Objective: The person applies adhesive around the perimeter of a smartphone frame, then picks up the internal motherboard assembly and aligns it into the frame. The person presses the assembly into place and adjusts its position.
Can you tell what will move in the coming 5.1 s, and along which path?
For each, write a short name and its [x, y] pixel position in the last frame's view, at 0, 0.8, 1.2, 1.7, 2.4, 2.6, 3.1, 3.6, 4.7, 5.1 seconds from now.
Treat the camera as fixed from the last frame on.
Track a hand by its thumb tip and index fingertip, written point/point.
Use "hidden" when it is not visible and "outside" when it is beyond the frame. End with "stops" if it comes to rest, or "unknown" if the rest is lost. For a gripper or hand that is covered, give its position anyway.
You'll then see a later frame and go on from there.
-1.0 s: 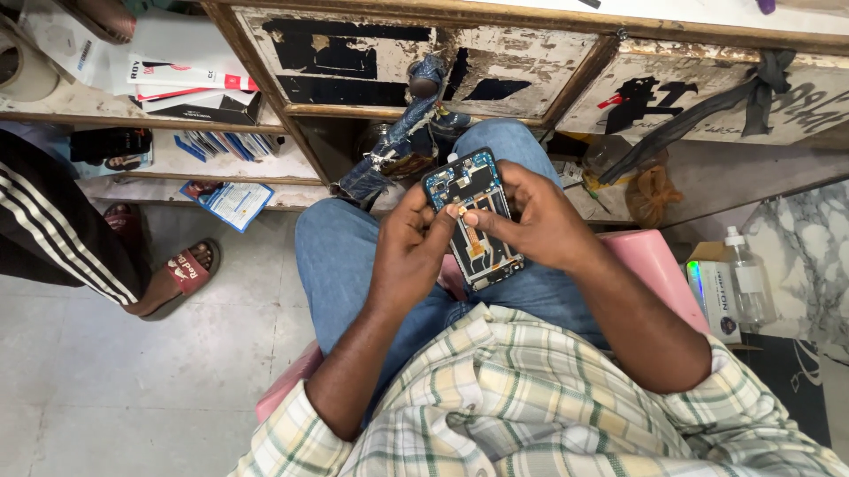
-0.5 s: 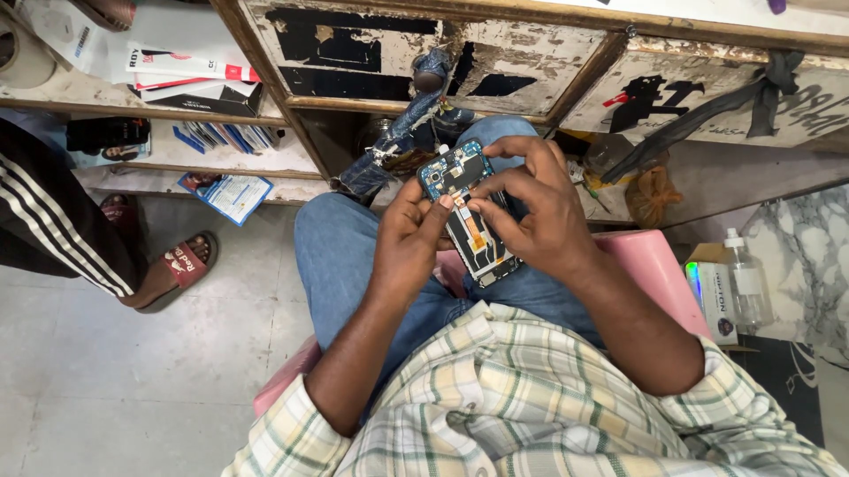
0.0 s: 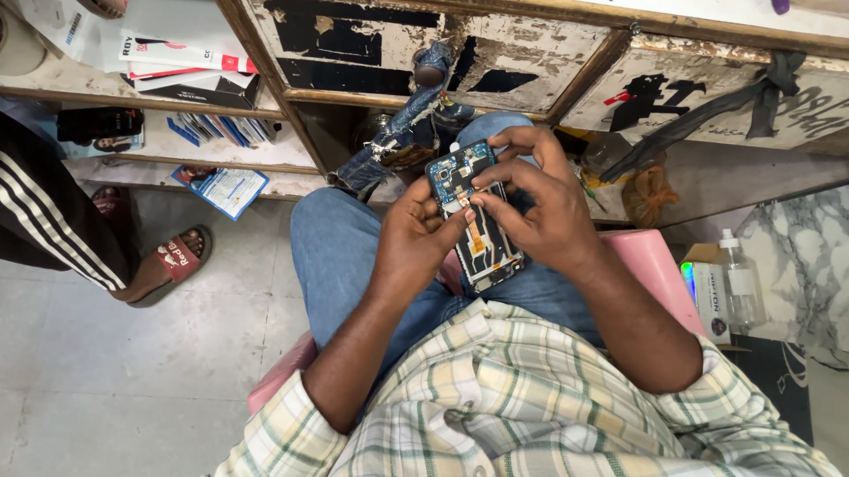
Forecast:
opened smartphone with exposed motherboard: [475, 216] [478, 219] [470, 196] [476, 189] [480, 191] [480, 190] [481, 193] [475, 193] [481, 214] [488, 222]
left hand: [471, 212]/[465, 180] [474, 217]/[455, 165] [457, 202]/[445, 164] [468, 208]/[449, 157] [468, 211]/[447, 157] [469, 211]/[448, 159] [468, 212]/[449, 160] [462, 206]/[445, 157] [464, 208]/[451, 158] [477, 220]/[462, 165]
right hand: [476, 201]/[481, 178] [480, 191]/[483, 174] [469, 202]/[469, 176] [475, 199]/[480, 189] [479, 209]/[488, 201] [481, 210]/[485, 201] [482, 211]/[492, 210] [489, 211]/[496, 206] [485, 211]/[482, 171] [485, 215]/[489, 175]

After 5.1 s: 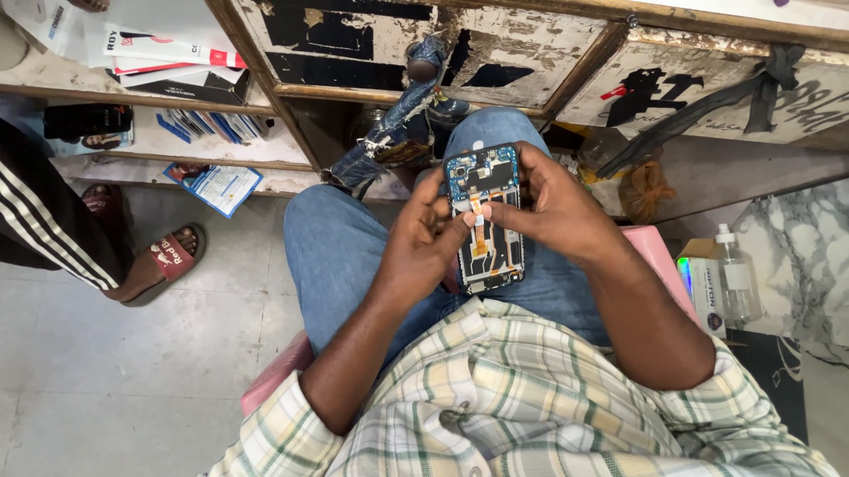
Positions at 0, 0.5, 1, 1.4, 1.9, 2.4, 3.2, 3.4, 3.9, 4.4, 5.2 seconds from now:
left hand: [473, 216]/[458, 161] [480, 222]/[459, 165] [479, 223]/[457, 162] [486, 234]/[460, 160] [479, 233]/[461, 156] [474, 227]/[455, 159] [481, 233]/[464, 164] [482, 234]/[467, 167] [473, 216]/[469, 168] [472, 217]/[469, 171] [480, 216]/[472, 173]
right hand: [482, 211]/[485, 171] [483, 211]/[480, 176] [478, 208]/[476, 179] [477, 203]/[476, 172] [479, 209]/[474, 176] [478, 221]/[476, 178] [487, 217]/[473, 192] [490, 219]/[476, 195] [484, 207]/[479, 177] [483, 211]/[479, 182] [486, 213]/[480, 184]

